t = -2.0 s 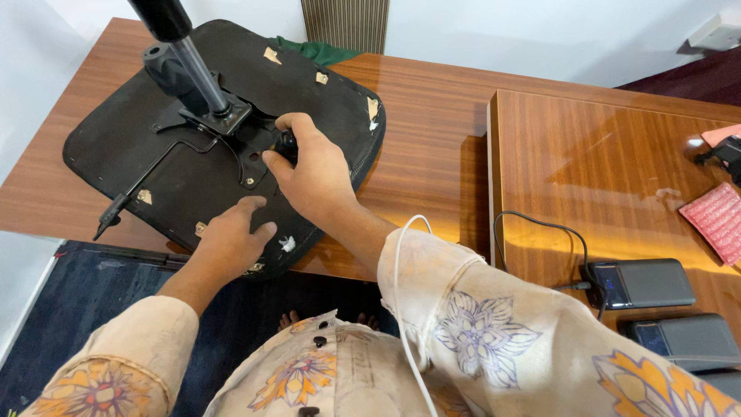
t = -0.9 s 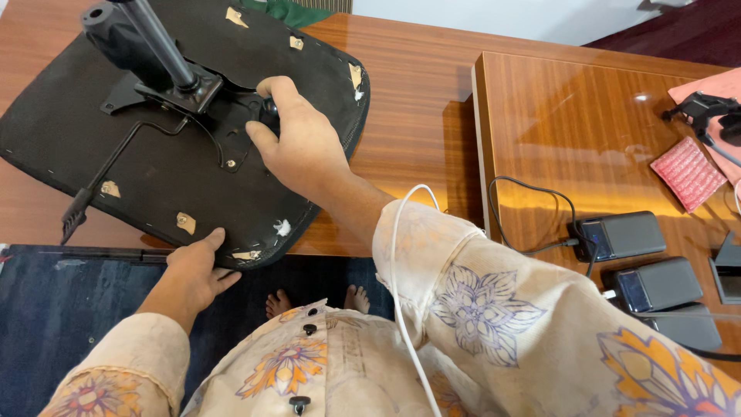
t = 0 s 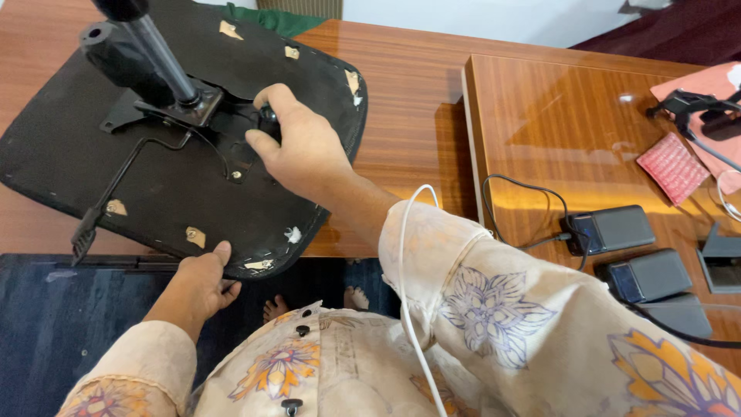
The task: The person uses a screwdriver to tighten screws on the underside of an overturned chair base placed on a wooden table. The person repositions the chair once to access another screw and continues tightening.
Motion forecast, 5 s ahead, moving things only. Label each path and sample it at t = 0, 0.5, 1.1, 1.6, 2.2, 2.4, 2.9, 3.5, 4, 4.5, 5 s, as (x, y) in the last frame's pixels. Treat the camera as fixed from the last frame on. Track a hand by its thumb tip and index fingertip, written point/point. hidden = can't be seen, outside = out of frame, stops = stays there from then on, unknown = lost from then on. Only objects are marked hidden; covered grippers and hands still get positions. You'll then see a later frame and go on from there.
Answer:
black office chair seat with base mechanism: (191, 131) (190, 130) (179, 122) (179, 124) (184, 114) (194, 113) (193, 113) (195, 121) stops
black-handled screwdriver: (269, 122) (278, 117) (280, 125) (283, 127) (278, 156) (269, 169) (238, 196) (221, 206) (225, 199) (236, 202) (234, 204)
left hand: (225, 244)/(225, 257) (244, 250)/(235, 251) (258, 247)/(251, 245) (253, 245)/(239, 240) (246, 227)/(243, 225) (250, 231)/(247, 230) (263, 228)/(256, 232) (276, 231)/(263, 208) (263, 238)/(260, 232) (260, 239)/(255, 233) (263, 243)/(262, 243)
right hand: (252, 139)/(262, 108) (255, 126)/(269, 96) (258, 132)/(273, 105) (258, 135)/(275, 108) (252, 163)/(268, 130) (244, 182)/(256, 145) (227, 214)/(228, 180) (217, 234)/(228, 203) (202, 223)/(239, 198) (226, 224)/(246, 201) (233, 229)/(234, 200)

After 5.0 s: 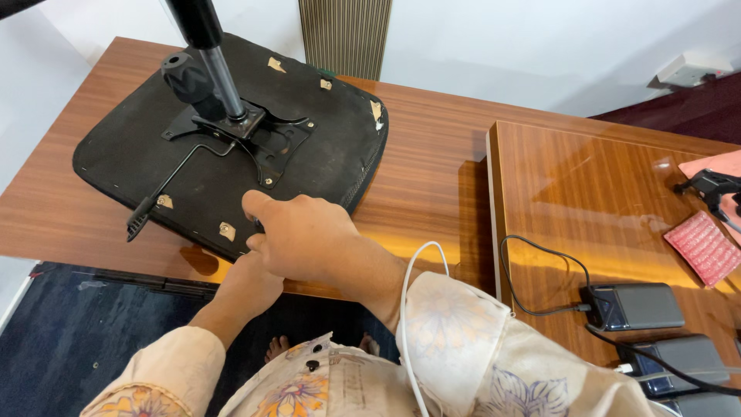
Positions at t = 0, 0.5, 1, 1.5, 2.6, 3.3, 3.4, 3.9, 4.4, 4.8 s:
left hand: (277, 264)/(276, 264) (282, 267)/(277, 263) (284, 253)/(287, 248) (286, 257)/(279, 255) (290, 268)/(287, 257) (277, 240)/(277, 233) (280, 238)/(270, 234) (286, 236)/(279, 233) (280, 236)/(278, 218) (287, 234)/(281, 217)
right hand: (253, 247)/(258, 221) (244, 229)/(263, 206) (246, 232)/(268, 207) (255, 229)/(262, 204) (251, 250)/(254, 218) (235, 230)/(269, 208) (245, 228)/(267, 208) (248, 226)/(268, 205) (274, 234)/(274, 212) (271, 234)/(275, 215)

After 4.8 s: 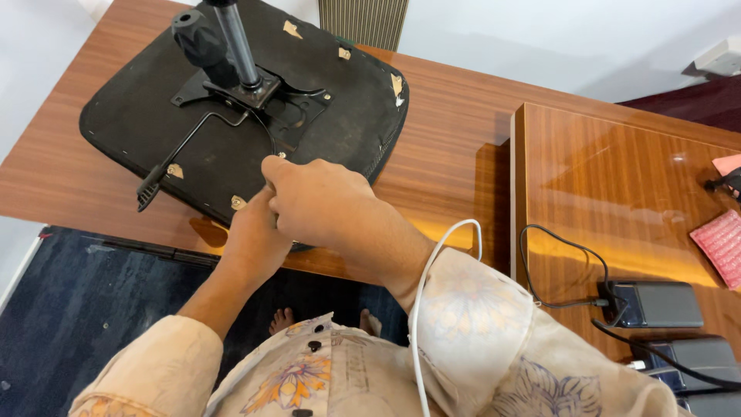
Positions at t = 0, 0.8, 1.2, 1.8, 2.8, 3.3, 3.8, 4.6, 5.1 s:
black-handled screwdriver: (274, 199) (283, 203) (286, 212) (286, 208) (281, 211) (286, 208) (286, 216) (283, 207) (281, 212)
left hand: (296, 213)/(291, 196) (303, 219)/(293, 209) (311, 227)/(306, 210) (310, 220)/(300, 201) (307, 223)/(310, 209) (316, 224)/(309, 206) (316, 230)/(305, 204) (306, 225)/(298, 212) (300, 229)/(293, 217)
right hand: (280, 211)/(285, 193) (278, 198)/(292, 183) (278, 210)/(305, 208) (282, 212)/(301, 195) (275, 214)/(289, 203) (292, 224)/(292, 205) (292, 236)/(292, 220) (270, 199)/(293, 192) (275, 204)/(299, 197)

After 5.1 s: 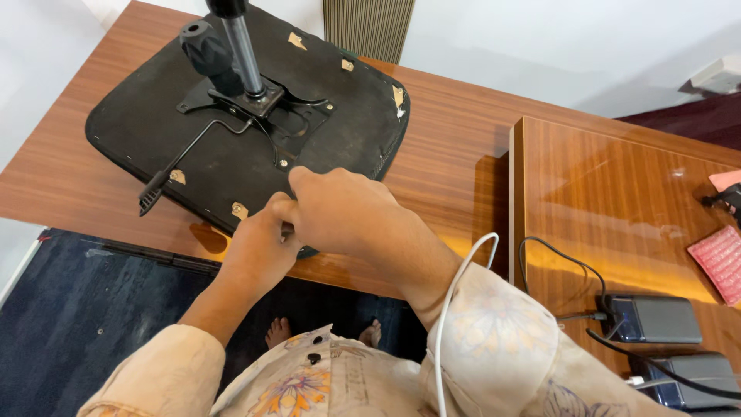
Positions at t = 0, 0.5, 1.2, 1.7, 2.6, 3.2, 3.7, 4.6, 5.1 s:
black-handled screwdriver: (289, 215) (293, 212) (263, 211) (297, 207) (292, 204) (289, 188) (293, 192) (299, 198) (302, 202)
left hand: (306, 232)/(300, 220) (311, 232)/(308, 207) (306, 229)/(305, 215) (303, 230)/(306, 210) (314, 227)/(316, 223) (307, 220)/(298, 203) (306, 225)/(293, 215) (312, 232)/(313, 212) (306, 226)/(310, 217)
right hand: (284, 208)/(308, 201) (285, 203)/(313, 197) (272, 229)/(265, 210) (301, 222)/(288, 194) (289, 213)/(280, 198) (272, 204)/(302, 185) (285, 203)/(309, 195) (286, 220)/(295, 205) (292, 208)/(311, 187)

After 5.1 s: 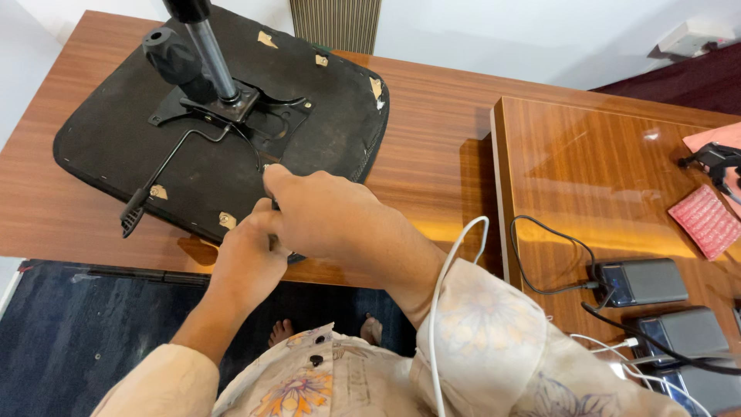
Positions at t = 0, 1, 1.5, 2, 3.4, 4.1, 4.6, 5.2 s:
black-handled screwdriver: (274, 214) (274, 212) (276, 209) (273, 219) (268, 226) (241, 190) (220, 180) (254, 183)
left hand: (284, 236)/(287, 227) (284, 239)/(285, 225) (291, 234)/(280, 226) (292, 235)/(284, 217) (302, 232)/(285, 212) (287, 277)/(256, 228) (295, 277)/(284, 255) (283, 216)/(266, 193)
right hand: (263, 221)/(283, 197) (263, 212)/(287, 203) (259, 213)/(290, 198) (270, 217)/(285, 196) (254, 238)/(263, 224) (222, 211)/(248, 170) (206, 201)/(215, 164) (253, 201)/(248, 164)

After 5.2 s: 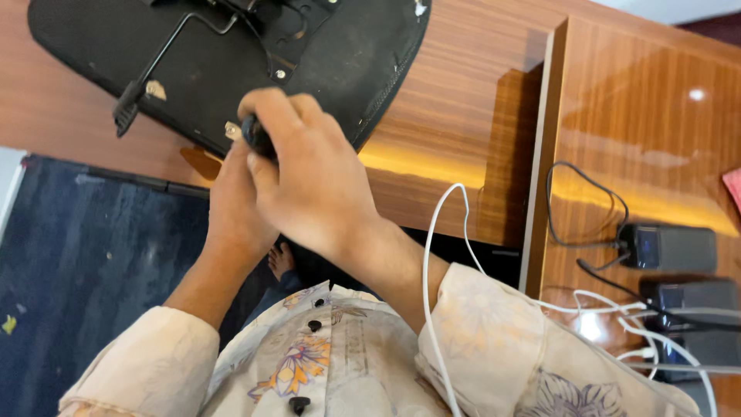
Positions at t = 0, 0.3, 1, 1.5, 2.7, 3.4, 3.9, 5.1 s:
black-handled screwdriver: (257, 136) (275, 143) (291, 136) (283, 128) (292, 117) (240, 170) (246, 185) (235, 197)
left hand: (293, 166)/(271, 138) (315, 179)/(311, 165) (314, 169)/(306, 160) (320, 171)/(320, 151) (323, 172)/(311, 155) (284, 202)/(283, 194) (285, 203)/(272, 176) (285, 204)/(278, 179)
right hand: (259, 158)/(248, 111) (268, 166)/(274, 126) (293, 162)/(284, 107) (261, 144)/(276, 105) (281, 143)/(297, 99) (243, 199)/(226, 138) (233, 207)/(220, 170) (226, 210)/(203, 185)

